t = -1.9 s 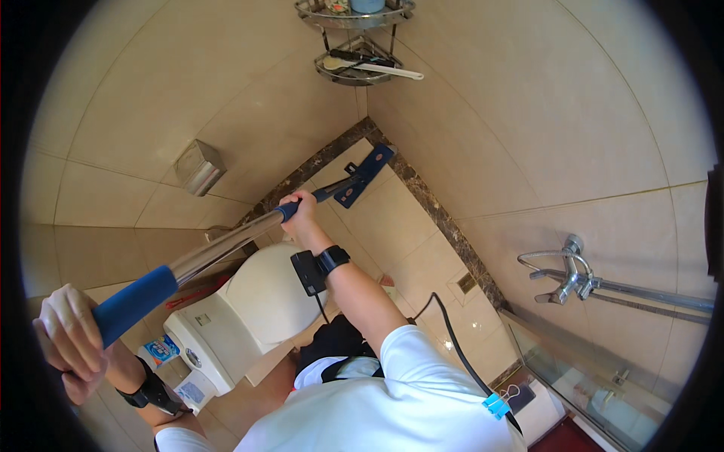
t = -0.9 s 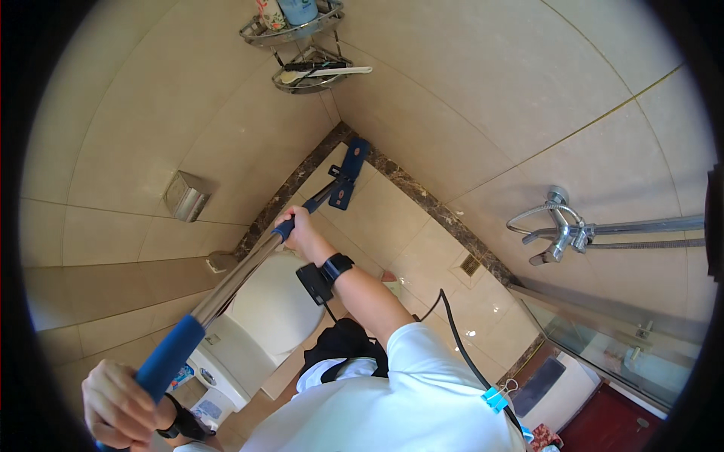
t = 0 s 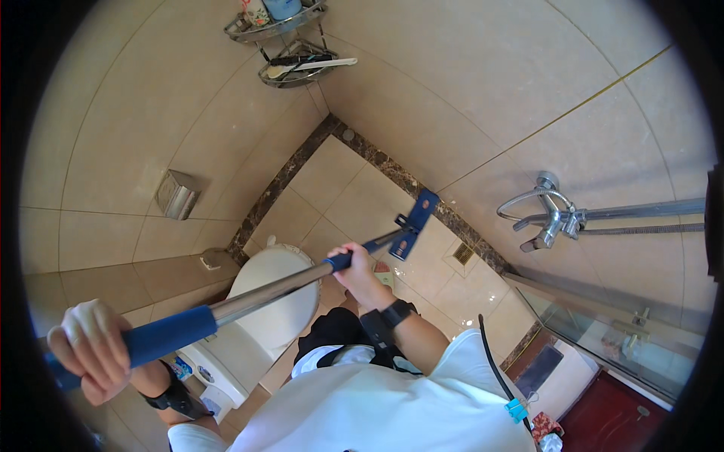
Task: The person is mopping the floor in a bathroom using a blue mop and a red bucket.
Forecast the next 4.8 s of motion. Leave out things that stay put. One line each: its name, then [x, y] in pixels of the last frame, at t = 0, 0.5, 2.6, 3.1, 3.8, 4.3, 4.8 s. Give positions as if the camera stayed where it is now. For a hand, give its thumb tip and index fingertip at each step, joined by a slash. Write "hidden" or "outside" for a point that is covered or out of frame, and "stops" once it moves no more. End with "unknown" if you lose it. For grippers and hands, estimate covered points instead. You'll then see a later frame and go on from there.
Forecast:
blue flat mop: [331, 264] [303, 295] [186, 306] [162, 316] [197, 291] [212, 298] [226, 251]
left hand: [94, 388]/[86, 375] [97, 371]/[96, 366] [100, 416]/[98, 417] outside [83, 367]/[86, 373] [94, 404]/[95, 408] [82, 389]/[88, 394]
right hand: [344, 244]/[346, 249] [335, 267]/[339, 271] [243, 277]/[249, 277] [181, 299]/[186, 298] [248, 260]/[251, 264] [248, 273]/[248, 273] [246, 222]/[246, 225]

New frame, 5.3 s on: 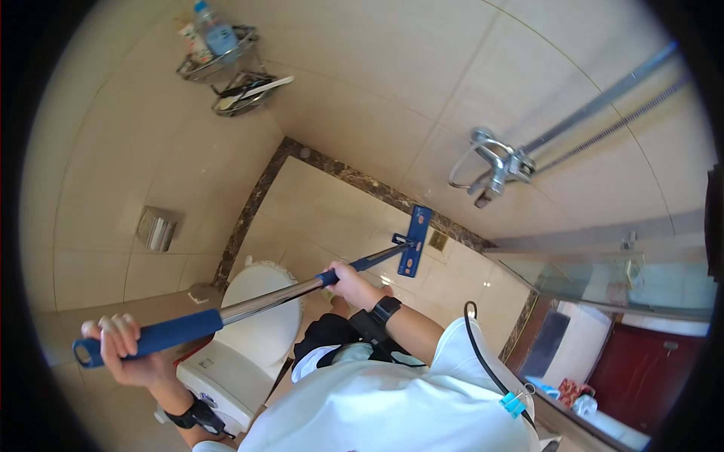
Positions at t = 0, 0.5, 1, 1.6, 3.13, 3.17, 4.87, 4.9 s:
blue flat mop: [322, 279] [362, 271] [500, 292] [585, 294] [587, 324] [590, 324] [553, 309] [552, 308]
frosted glass door: [600, 277] [600, 277] [600, 277] [606, 290] [595, 361] stops
left hand: [102, 334]/[99, 338] [76, 356]/[78, 356] [315, 425]/[272, 391] [589, 324]/[572, 283] [667, 362]/[674, 351] [664, 361]/[671, 351] [577, 336]/[575, 325] [576, 332]/[574, 321]
right hand: [327, 264]/[327, 264] [344, 250]/[341, 251] [617, 261]/[625, 262] [616, 305]/[619, 311] [538, 306]/[530, 296] [542, 304]/[538, 294] [526, 298]/[525, 297] [523, 295]/[521, 294]

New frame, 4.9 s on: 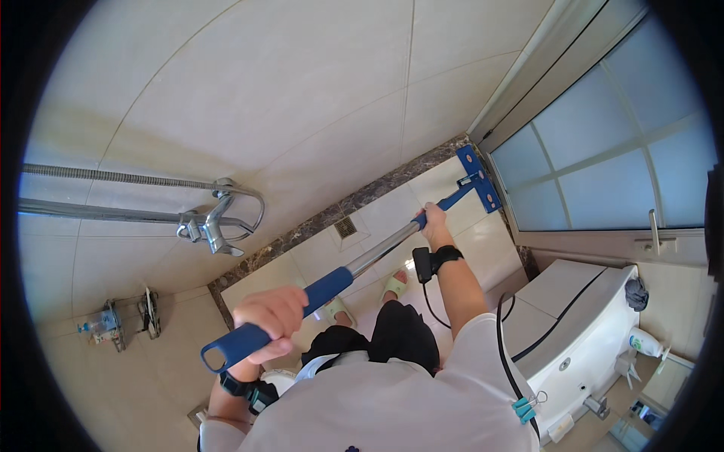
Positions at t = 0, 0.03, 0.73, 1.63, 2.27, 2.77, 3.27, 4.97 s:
blue flat mop: [416, 224] [412, 226] [253, 324] [230, 350] [281, 370] [246, 367] [206, 367] [310, 385]
left hand: [306, 353]/[286, 344] [288, 356]/[270, 347] [127, 442]/[122, 435] [147, 445]/[146, 440] [129, 412]/[132, 405] outside unknown
right hand: [429, 205]/[427, 206] [421, 207]/[418, 209] [276, 292]/[279, 292] [266, 313]/[268, 310] [334, 318]/[335, 321] [281, 306]/[285, 310] [235, 309]/[240, 313] [342, 323]/[344, 326]

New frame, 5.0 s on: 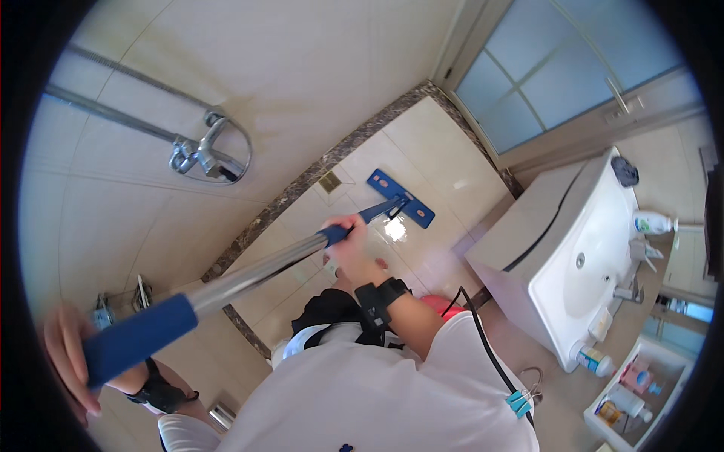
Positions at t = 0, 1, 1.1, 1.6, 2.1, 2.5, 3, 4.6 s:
blue flat mop: [330, 236] [399, 260] [446, 238] [424, 233] [286, 256] [296, 269] [235, 232] [230, 260]
right hand: [348, 220]/[350, 226] [385, 243]/[385, 236] [422, 217]/[422, 216] [418, 215]/[417, 215] [303, 232]/[305, 234] [319, 251]/[318, 252] [259, 199]/[260, 202] [255, 244]/[254, 244]

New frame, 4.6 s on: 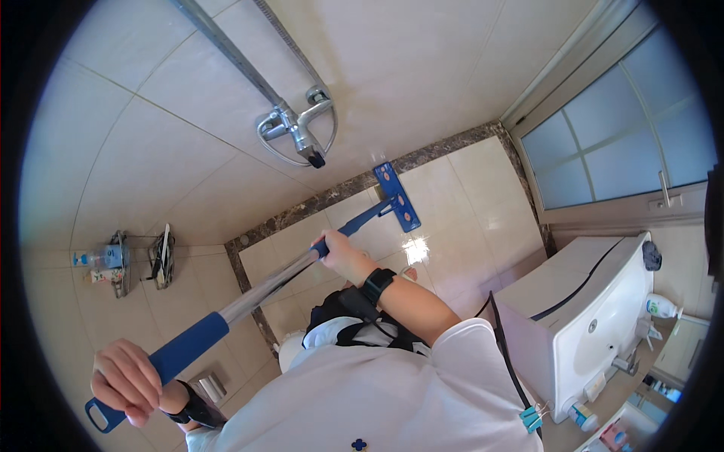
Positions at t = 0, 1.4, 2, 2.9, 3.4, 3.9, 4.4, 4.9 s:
blue flat mop: [318, 251] [259, 358] [263, 401] [269, 435] [281, 399] [287, 358] [273, 359] [282, 354]
left hand: [134, 410]/[124, 400] [143, 430]/[127, 430] [270, 410]/[262, 406] [278, 444]/[272, 435] [283, 414]/[276, 408] [298, 423]/[295, 401] outside outside
right hand: [321, 236]/[320, 235] [332, 268]/[331, 270] [401, 288]/[397, 287] [408, 233]/[409, 218] [311, 325]/[317, 333] [312, 302]/[316, 299] [307, 287]/[310, 289] [321, 272]/[325, 272]

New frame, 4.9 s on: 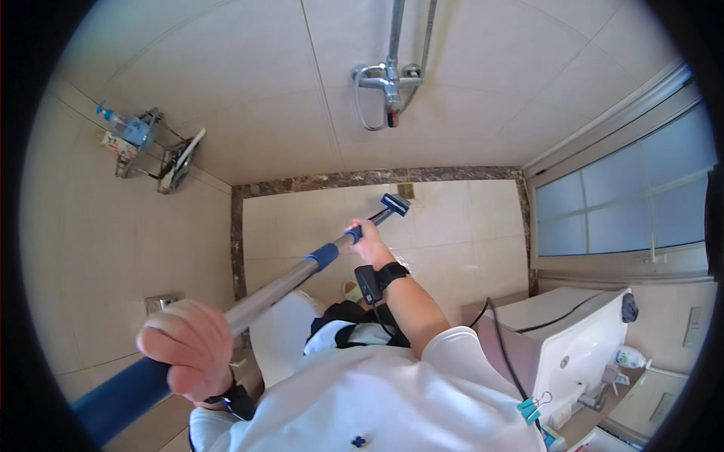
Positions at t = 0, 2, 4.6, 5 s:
blue flat mop: [324, 257] [318, 277] [306, 284] [321, 275]
right hand: [356, 218]/[360, 220] [369, 210]/[373, 211] [362, 214]/[365, 216] [360, 212]/[364, 214]

